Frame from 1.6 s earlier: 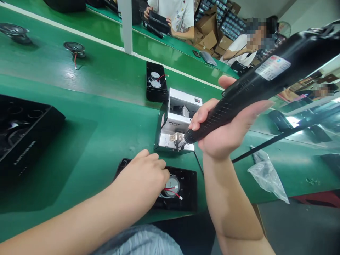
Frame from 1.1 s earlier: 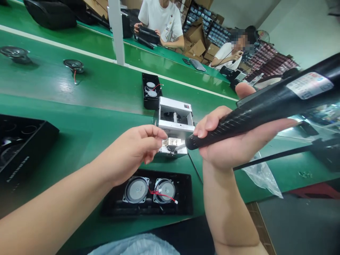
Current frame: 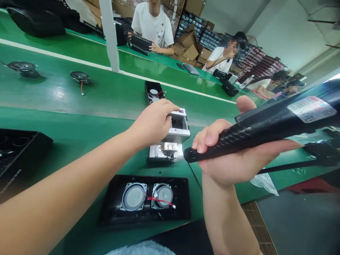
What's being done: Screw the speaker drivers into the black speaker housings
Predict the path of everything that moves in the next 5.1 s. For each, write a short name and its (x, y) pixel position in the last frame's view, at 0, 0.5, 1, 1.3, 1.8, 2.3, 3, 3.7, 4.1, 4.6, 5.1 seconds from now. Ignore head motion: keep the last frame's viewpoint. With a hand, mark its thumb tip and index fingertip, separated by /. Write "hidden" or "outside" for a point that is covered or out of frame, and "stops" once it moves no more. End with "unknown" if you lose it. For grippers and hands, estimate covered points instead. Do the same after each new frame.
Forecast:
black electric screwdriver: (274, 124) (271, 160) (256, 171) (234, 168) (205, 163) (187, 160) (173, 188) (174, 186) (187, 183) (214, 114) (236, 131)
left hand: (167, 116)/(179, 112) (165, 179)/(166, 187) (162, 185)/(164, 192) (158, 183)/(157, 190) (137, 205)/(138, 167) (129, 230)/(121, 172) (130, 231)/(122, 171) (130, 229)/(122, 173) (129, 223)/(119, 173) (131, 216)/(122, 171) (132, 214)/(124, 169)

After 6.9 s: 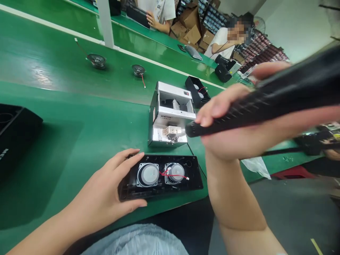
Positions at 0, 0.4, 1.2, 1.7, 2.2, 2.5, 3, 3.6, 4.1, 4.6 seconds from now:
black electric screwdriver: (271, 99) (244, 87) (244, 87) (303, 184) (302, 210) (258, 190) (231, 178) (219, 201) (215, 211) (265, 184)
black speaker housing with two drivers: (161, 176) (162, 174) (164, 171) (164, 171) (171, 171) (164, 173) (164, 172) (165, 173) (165, 174) (165, 171)
left hand: (143, 191)/(142, 153) (145, 190)/(142, 152) (140, 158)/(141, 144) (164, 172)/(167, 168) (170, 184)/(178, 163) (151, 198)/(162, 155) (150, 190)/(159, 155) (148, 188)/(160, 156) (151, 191)/(161, 156) (159, 172)/(165, 172)

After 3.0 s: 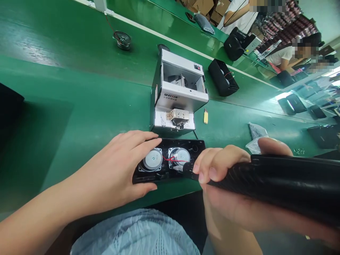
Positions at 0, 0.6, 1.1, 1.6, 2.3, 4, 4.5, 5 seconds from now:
black electric screwdriver: (268, 178) (253, 214) (245, 226) (328, 191) outside hidden hidden (321, 132)
left hand: (150, 180)/(161, 142) (149, 177)/(162, 143) (152, 180)/(163, 144) (161, 162)/(168, 161) (173, 166)/(164, 172) (161, 197)/(167, 199) (164, 180)/(163, 177) (139, 163)/(147, 153)

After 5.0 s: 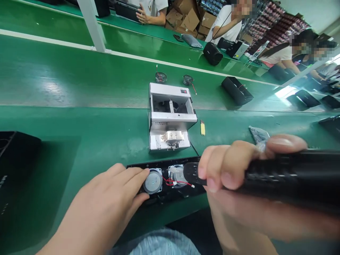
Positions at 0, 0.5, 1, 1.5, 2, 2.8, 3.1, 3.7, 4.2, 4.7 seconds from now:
black electric screwdriver: (271, 175) (249, 158) (243, 156) (226, 154) (225, 155) (222, 156) hidden (236, 85) hidden (256, 205)
left hand: (140, 188)/(147, 177) (157, 183)/(155, 179) (154, 183)/(153, 181) (151, 184)/(153, 180) (149, 189)/(152, 181) (148, 189)/(152, 184) (146, 187)/(152, 182) (155, 181)/(156, 169) (160, 183)/(163, 191) (148, 187)/(156, 180)

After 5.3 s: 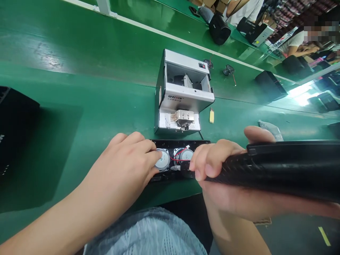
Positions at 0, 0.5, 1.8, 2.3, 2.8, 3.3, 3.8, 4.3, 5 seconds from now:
black electric screwdriver: (268, 169) (266, 188) hidden hidden hidden hidden hidden hidden hidden
black speaker housing with two drivers: (172, 161) (172, 163) (177, 166) stops
left hand: (154, 165)/(158, 161) (155, 167)/(158, 163) (153, 182)/(149, 136) (152, 171)/(143, 133) (160, 154)/(165, 162) (160, 196)/(144, 136) (159, 198)/(148, 137) (160, 191)/(151, 137) (156, 187)/(148, 138)

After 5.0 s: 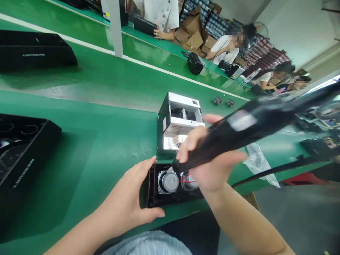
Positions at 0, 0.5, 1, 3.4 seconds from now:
black electric screwdriver: (228, 132) (252, 101) (270, 179) hidden
left hand: (161, 205)/(155, 158) (160, 203)/(155, 157) (161, 206)/(155, 156) (161, 194)/(163, 194)
right hand: (249, 152)/(208, 120) (274, 108)/(223, 89) unknown

